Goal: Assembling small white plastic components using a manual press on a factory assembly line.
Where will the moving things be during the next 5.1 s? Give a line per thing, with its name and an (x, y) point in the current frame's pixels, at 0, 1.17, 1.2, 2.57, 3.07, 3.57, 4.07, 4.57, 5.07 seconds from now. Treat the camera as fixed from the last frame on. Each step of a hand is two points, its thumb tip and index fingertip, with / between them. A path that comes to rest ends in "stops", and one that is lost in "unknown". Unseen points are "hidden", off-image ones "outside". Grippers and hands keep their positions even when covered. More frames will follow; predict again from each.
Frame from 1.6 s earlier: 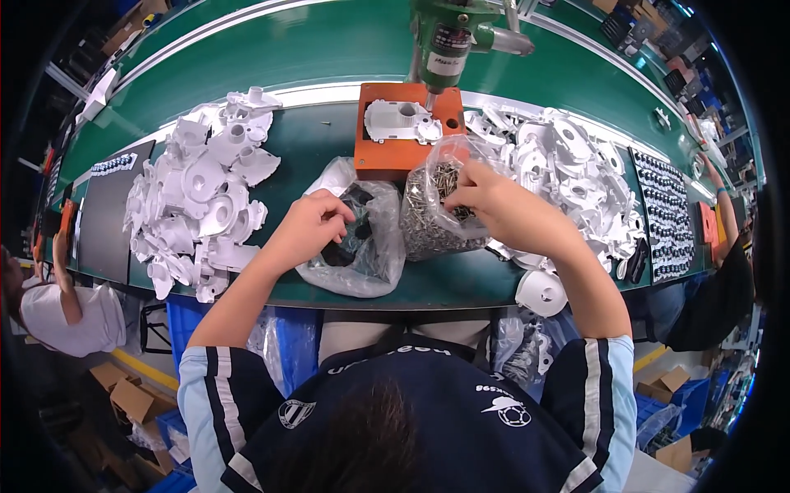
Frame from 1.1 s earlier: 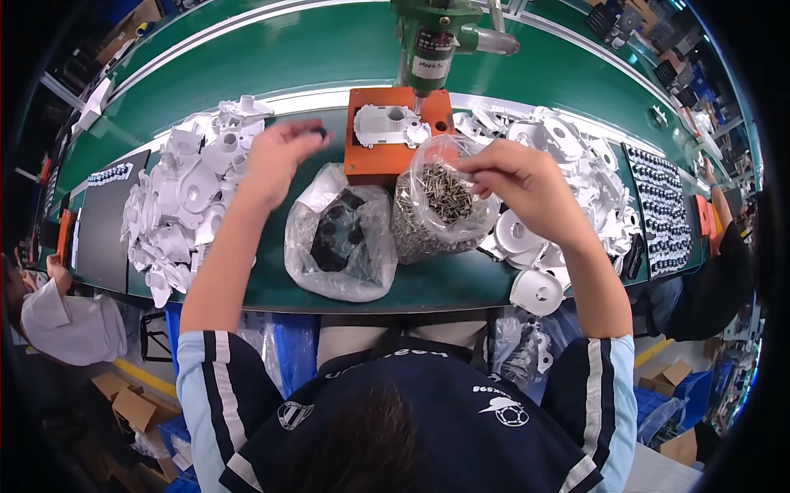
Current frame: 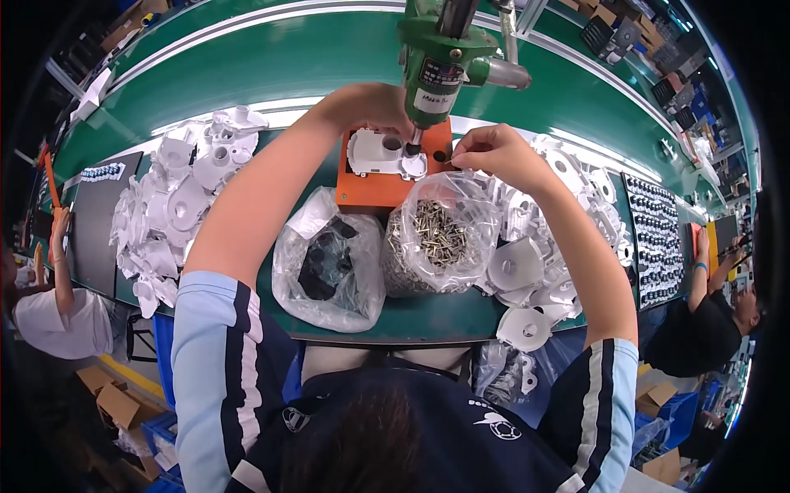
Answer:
white plastic housing assembly: (385, 153) (385, 153) (389, 152) (378, 152) (377, 152) (405, 154) (336, 87) (272, 82) (272, 82)
small metal pin: (447, 161) (422, 147) (421, 147) hidden hidden hidden hidden hidden hidden
press lever with red knob: (509, 32) (509, 32) (509, 32) (515, 21) (502, 211) (528, 28) (514, 39) stops
white plastic housing with tube: hidden hidden hidden hidden hidden hidden hidden (221, 238) (221, 203)
white ribbed plastic cover: hidden hidden hidden hidden hidden hidden hidden (525, 193) (554, 176)
left hand: (411, 141)/(407, 132) (355, 159)/(369, 150) (356, 167)/(372, 155) (381, 195)/(381, 177) (390, 189)/(393, 180) (386, 158)/(391, 127) (341, 73)/(325, 65) (227, 260)/(210, 236) (211, 226)/(213, 210)
right hand: (457, 159)/(458, 157) (422, 142)/(425, 144) (422, 142)/(426, 144) outside (471, 200)/(520, 213) (571, 0)/outside (508, 200)/(515, 175) (515, 219)/(526, 189) (545, 175)/(559, 146)

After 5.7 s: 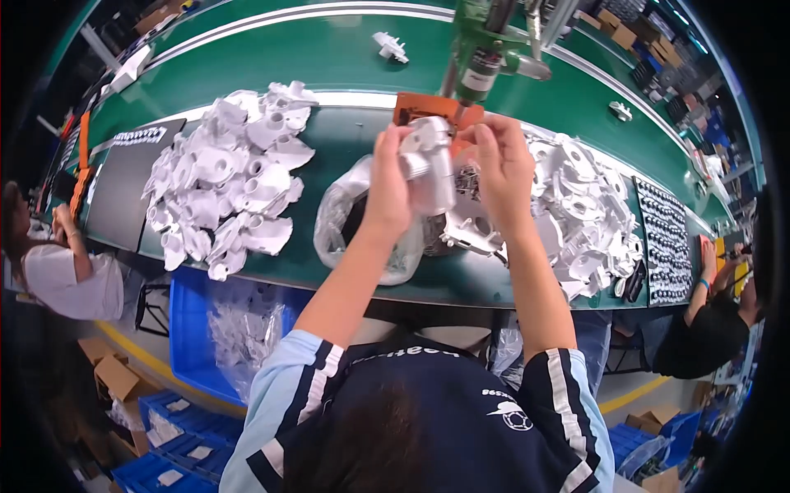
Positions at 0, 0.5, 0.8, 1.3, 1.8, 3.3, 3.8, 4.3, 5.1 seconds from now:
white plastic housing with tube: (426, 163) (388, 166) (380, 180) (397, 230) (401, 282) (430, 125) stops
white ribbed plastic cover: (472, 233) (472, 233) (434, 275) (478, 278) (420, 283) hidden hidden hidden hidden
small black cap: hidden hidden hidden hidden hidden hidden (514, 122) (454, 131) (454, 129)
left hand: (381, 127)/(412, 127) (375, 143)/(403, 140) (352, 171)/(372, 156) (375, 204)/(415, 204) (411, 252)/(441, 262) (419, 145)/(416, 139) (443, 164)/(428, 145) stops
right hand: (480, 133)/(476, 125) (464, 244)/(466, 231) (439, 305)/(439, 269) (478, 301)/(495, 241) (453, 300)/(438, 249) (373, 227)/(375, 216) (519, 132)/(516, 121) (464, 132)/(466, 126) (467, 143)/(463, 129)

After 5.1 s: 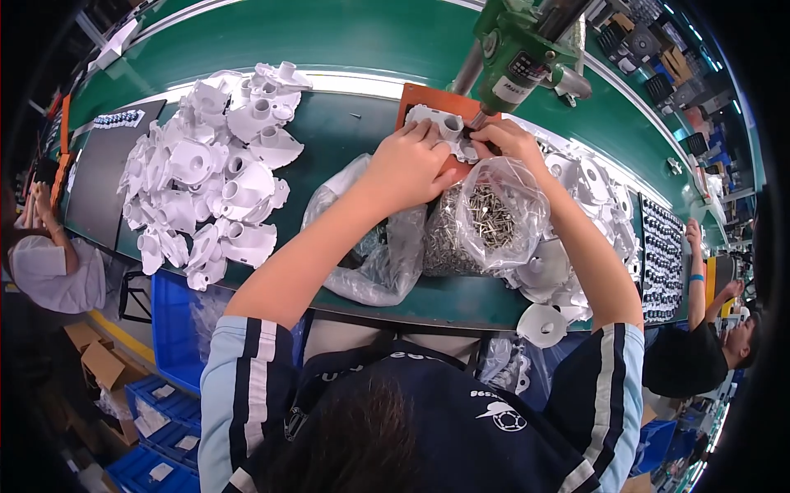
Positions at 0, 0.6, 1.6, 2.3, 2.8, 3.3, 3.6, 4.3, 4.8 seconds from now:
small metal pin: hidden hidden (514, 125) (473, 128) (476, 129) (475, 129) (474, 129) hidden hidden
right hand: (479, 149)/(477, 134) (566, 143)/(559, 128) (516, 131)/(514, 124) (477, 126)/(476, 123) (484, 129)/(479, 118) (482, 122)/(484, 122) (479, 127)/(476, 123) (474, 131)/(474, 126) (474, 145)/(475, 140)

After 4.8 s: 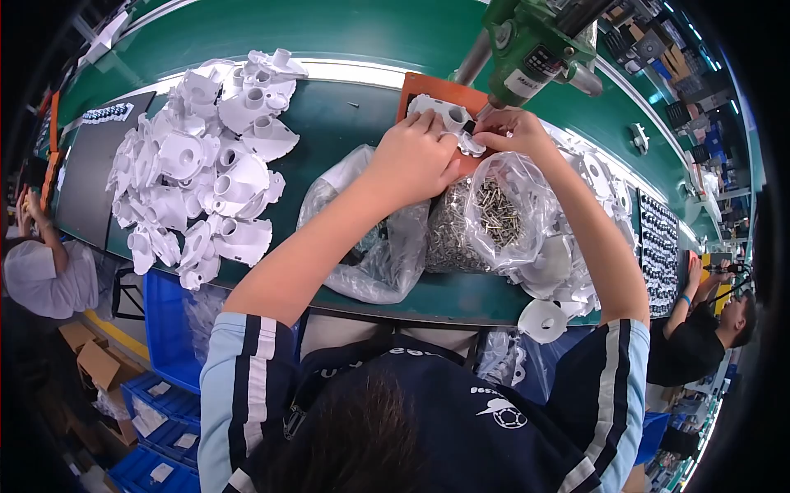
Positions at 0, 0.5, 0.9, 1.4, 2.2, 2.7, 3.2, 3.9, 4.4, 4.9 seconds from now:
press lever with red knob: (591, 39) (591, 39) (591, 39) (591, 39) (591, 39) (591, 39) (661, 105) (597, 36) stops
white plastic housing with tube: (447, 122) (448, 121) (448, 121) (451, 121) (450, 122) (445, 117) (445, 117) (470, 129) (428, 122) (432, 160)
small black cap: (469, 127) (468, 127) (468, 127) (468, 127) (470, 127) (470, 127) (470, 127) (471, 125) (422, 98) (423, 124)
left hand: (454, 160)/(439, 139) (453, 160)/(439, 139) (453, 159)/(439, 138) (454, 159)/(439, 137) (452, 158)/(455, 134) (452, 161)/(442, 136) (446, 159)/(437, 136) (454, 131)/(457, 92) (409, 127)/(415, 87) (408, 162)/(405, 106)
right hand: (478, 138)/(479, 133) (473, 141)/(477, 134) (468, 142)/(474, 131) (469, 134)/(471, 123) (481, 115)/(479, 112) (563, 44)/(550, 41) (657, 159)/(634, 145) (616, 28)/(592, 25) (545, 214)/(539, 171) (547, 205)/(549, 178)

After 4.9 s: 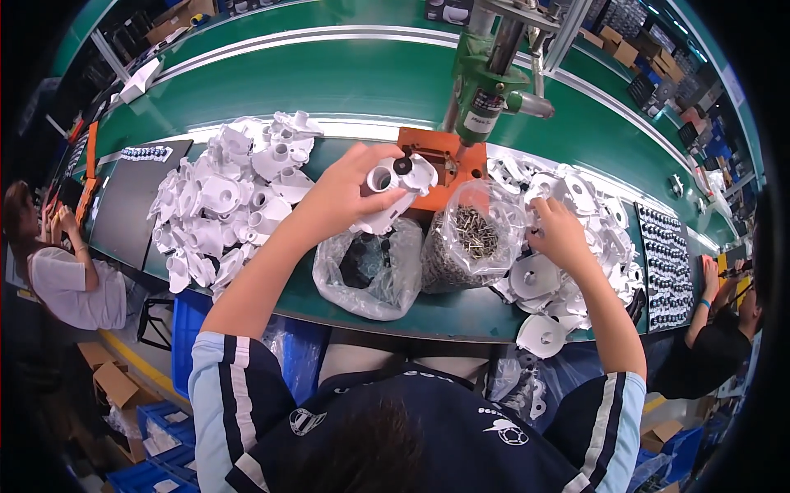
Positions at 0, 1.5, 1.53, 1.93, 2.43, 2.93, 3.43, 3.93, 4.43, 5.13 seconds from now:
white plastic housing with tube: (395, 185) (426, 71) stops
white plastic housing with tube: hidden (305, 91) (308, 92) (399, 283) (402, 297) (399, 318) (398, 327) (403, 299) (427, 277) (417, 234)
white ribbed plastic cover: hidden (555, 190) (559, 193) (448, 269) (432, 284) (418, 303) (420, 315) (429, 299) (454, 284) (436, 260)
left hand: (397, 197)/(393, 154) (304, 93)/(293, 90) (304, 92)/(304, 94) (405, 187)/(453, 227) (421, 240)/(441, 248) (419, 266)/(430, 279) (422, 273)/(432, 286) (409, 262)/(430, 263) (410, 270)/(431, 241) (419, 282)/(412, 259)
right hand: (536, 230)/(535, 204) (559, 212)/(571, 164) (557, 216)/(574, 166) (432, 309)/(431, 246) (422, 298)/(429, 252) (416, 326)/(417, 274) (405, 330)/(412, 265) (428, 295)/(420, 247) (478, 244)/(447, 227) (471, 230)/(454, 207)

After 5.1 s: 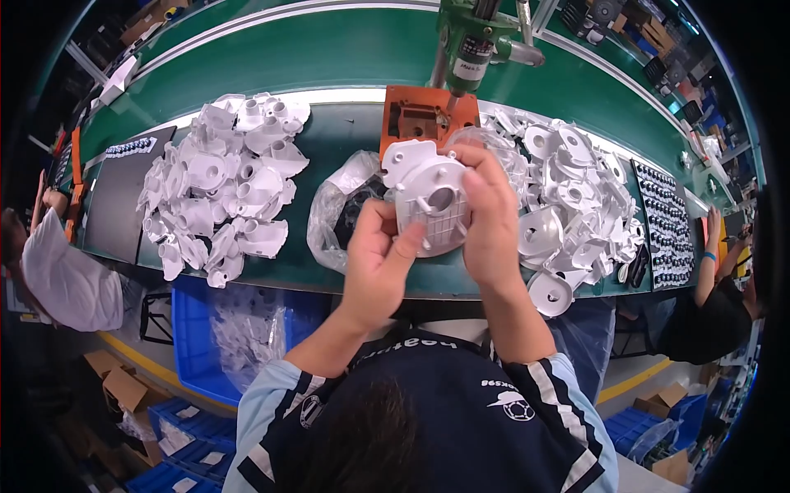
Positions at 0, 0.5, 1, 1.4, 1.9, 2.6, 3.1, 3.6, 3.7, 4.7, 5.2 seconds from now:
white plastic housing with tube: (411, 179) (417, 183) (416, 182) (429, 121) stops
small metal pin: hidden hidden hidden hidden hidden (459, 176) (491, 152) (501, 124) (487, 124) (452, 117) hidden
left hand: (418, 230)/(408, 208) (390, 214)/(411, 187) (391, 211)/(408, 183) (403, 129)/(404, 124) (410, 139)/(410, 122) (344, 226)/(348, 217) (368, 180)/(365, 175) (442, 108)/(433, 105) (445, 113)/(439, 108) (405, 126)/(407, 114) (431, 148)/(417, 132)
right hand: (468, 170)/(448, 150) (442, 257)/(466, 246) (440, 238)/(443, 225) (466, 199)/(465, 181) (467, 188)/(471, 181) (470, 181)/(477, 177) (496, 151)/(494, 150) (508, 125)/(503, 126) (496, 120)/(492, 121) (454, 115)/(451, 110) (495, 66)/(487, 56)

